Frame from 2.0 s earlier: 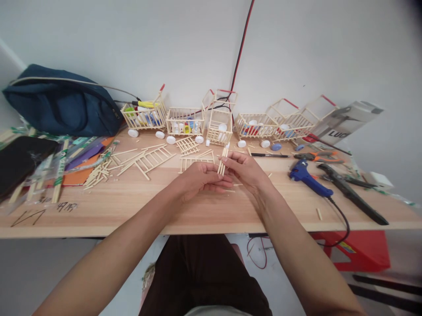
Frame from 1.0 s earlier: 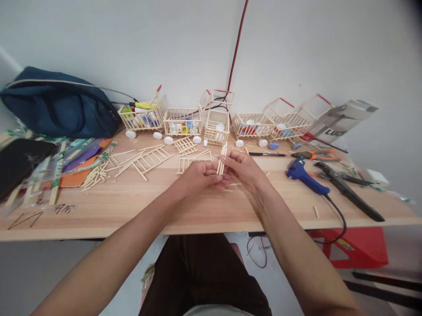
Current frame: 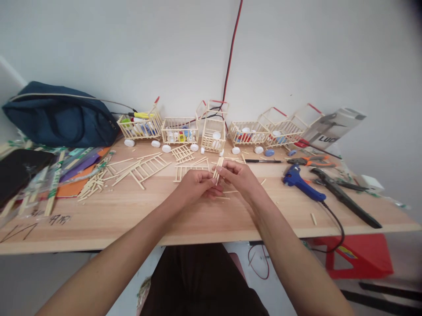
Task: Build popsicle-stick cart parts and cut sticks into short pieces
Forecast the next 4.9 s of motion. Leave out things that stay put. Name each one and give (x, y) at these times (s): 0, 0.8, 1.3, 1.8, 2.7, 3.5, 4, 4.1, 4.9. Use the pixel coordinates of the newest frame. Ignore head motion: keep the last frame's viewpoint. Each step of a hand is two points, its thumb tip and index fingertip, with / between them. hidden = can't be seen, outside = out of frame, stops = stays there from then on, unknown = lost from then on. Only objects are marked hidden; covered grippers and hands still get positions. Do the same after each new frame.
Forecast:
bundle of short wooden sticks: (218, 170) (223, 171) (223, 168) (211, 161) (215, 162) (232, 149) (221, 160) (220, 160) (214, 151)
left hand: (225, 179)/(222, 185) (199, 158)/(196, 157) (205, 163)/(201, 165) (215, 173)/(214, 175) (218, 175)/(219, 173) (211, 173)/(211, 172) (210, 171)/(211, 169) (211, 172)/(212, 170) (200, 162)/(199, 163)
right hand: (216, 168)/(222, 176) (223, 172)/(233, 173) (218, 169)/(227, 170) (209, 160)/(215, 165) (213, 158)/(218, 165) (230, 145)/(235, 152) (218, 156)/(222, 159) (217, 157)/(222, 160) (215, 142)/(219, 146)

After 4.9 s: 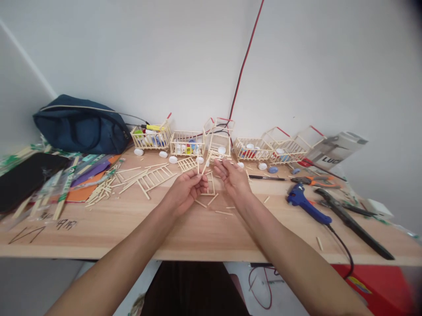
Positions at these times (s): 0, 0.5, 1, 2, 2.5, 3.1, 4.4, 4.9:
bundle of short wooden sticks: (219, 166) (217, 163) (217, 163) (219, 177) (234, 173) (223, 174) (218, 182) (218, 180)
left hand: (205, 176)/(204, 177) (198, 173)/(199, 170) (198, 172)/(200, 169) (217, 184)/(214, 187) (213, 185)/(214, 187) (221, 190)/(221, 195) (223, 194)/(218, 197) (222, 190)/(218, 195)
right hand: (220, 157)/(224, 161) (221, 158)/(224, 159) (221, 157)/(223, 158) (216, 181)/(218, 181) (231, 170)/(230, 174) (222, 172)/(225, 178) (217, 181)/(219, 187) (218, 180)/(219, 184)

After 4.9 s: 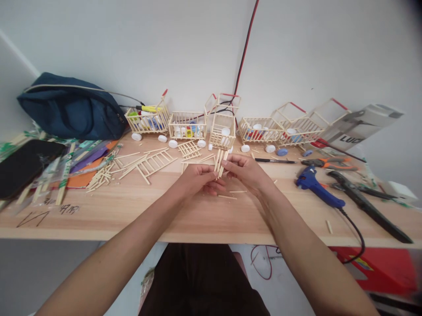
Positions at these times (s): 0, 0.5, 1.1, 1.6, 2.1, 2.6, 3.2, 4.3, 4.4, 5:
bundle of short wooden sticks: (220, 163) (228, 159) (228, 159) (221, 163) (228, 158) (225, 161) (223, 162) (280, 141) (277, 144) (262, 150)
left hand: (225, 174)/(220, 178) (221, 171)/(219, 176) (223, 171)/(219, 176) (213, 171)/(213, 181) (218, 170)/(211, 170) (226, 175)/(218, 177) (220, 172)/(216, 183) (199, 146)/(202, 151) (196, 146)/(201, 149) (205, 161)/(206, 157)
right hand: (221, 163)/(222, 168) (226, 156)/(225, 159) (226, 158)/(228, 161) (216, 162)/(220, 167) (227, 157)/(231, 163) (223, 160)/(226, 166) (218, 159)/(220, 166) (284, 135)/(279, 137) (278, 139)/(274, 142) (262, 147)/(257, 149)

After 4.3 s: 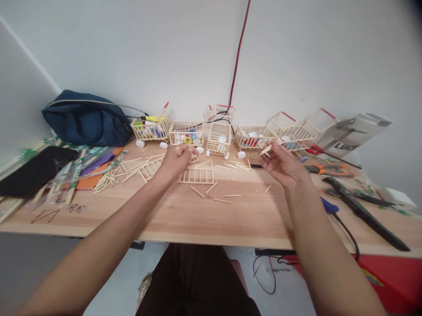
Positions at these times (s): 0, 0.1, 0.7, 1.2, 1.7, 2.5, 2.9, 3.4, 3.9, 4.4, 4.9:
bundle of short wooden sticks: (270, 147) (267, 151) (253, 156) (235, 162) (221, 165) (217, 162) (224, 160) stops
single short wooden stick: hidden hidden hidden (203, 151) (206, 158) (201, 156) (211, 165) stops
left hand: (195, 152)/(199, 157) (193, 152)/(198, 155) (203, 167)/(204, 162) (206, 161)/(203, 162) (219, 166)/(212, 171) (220, 162)/(217, 164) (224, 176)/(220, 176) (225, 178)/(217, 184) (225, 181)/(219, 183) (228, 179)/(218, 184) (227, 175)/(218, 184)
right hand: (272, 142)/(269, 144) (267, 146)/(265, 148) (253, 153)/(249, 156) (231, 160)/(229, 165) (217, 163)/(221, 170) (214, 157)/(214, 161) (222, 154)/(222, 158) (219, 159)/(218, 163) (222, 159)/(223, 164) (222, 160)/(221, 165) (220, 162)/(219, 164)

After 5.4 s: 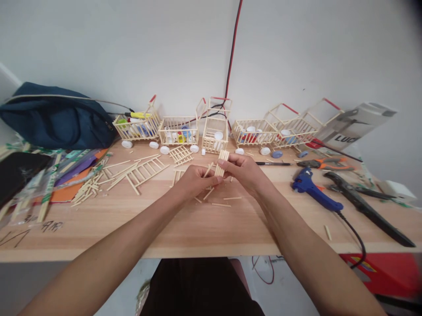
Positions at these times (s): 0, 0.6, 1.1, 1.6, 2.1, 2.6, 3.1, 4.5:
bundle of short wooden sticks: (222, 163) (293, 134) (277, 138) (263, 145) (221, 167) (220, 167) (219, 167) (260, 160)
single short wooden stick: (208, 170) (191, 158) (99, 142) (107, 159) (159, 160) (201, 161) (200, 162) (193, 161)
left hand: (226, 178)/(217, 188) (205, 159)/(202, 168) (109, 144)/(117, 140) (113, 167)/(113, 167) (177, 165)/(172, 166) (223, 167)/(213, 171) (223, 169)/(210, 174) (208, 160)/(207, 166)
right hand: (216, 162)/(217, 166) (293, 128)/(293, 132) (274, 135)/(281, 138) (257, 141)/(263, 144) (215, 164)/(217, 167) (217, 163)/(216, 165) (216, 165)/(215, 167) (254, 158)/(263, 166)

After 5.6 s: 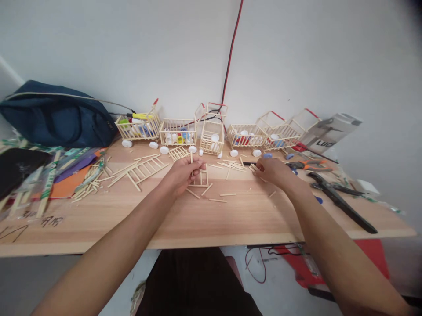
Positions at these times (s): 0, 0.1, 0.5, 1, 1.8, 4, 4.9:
bundle of short wooden sticks: (258, 171) (258, 171) (256, 173) (248, 171) (252, 178) stops
single short wooden stick: (192, 159) (191, 159) (190, 159) (190, 158) (190, 159) (59, 153) hidden
left hand: (205, 163)/(205, 164) (206, 163)/(204, 164) (204, 163)/(204, 164) (202, 163)/(203, 162) (205, 164)/(203, 162) (76, 159)/(73, 152) (190, 194)/(192, 199)
right hand: (257, 173)/(259, 172) (257, 173)/(258, 171) (256, 166)/(255, 164) (247, 164)/(244, 164) (279, 195)/(277, 196) (252, 183)/(251, 184) (222, 199)/(223, 202)

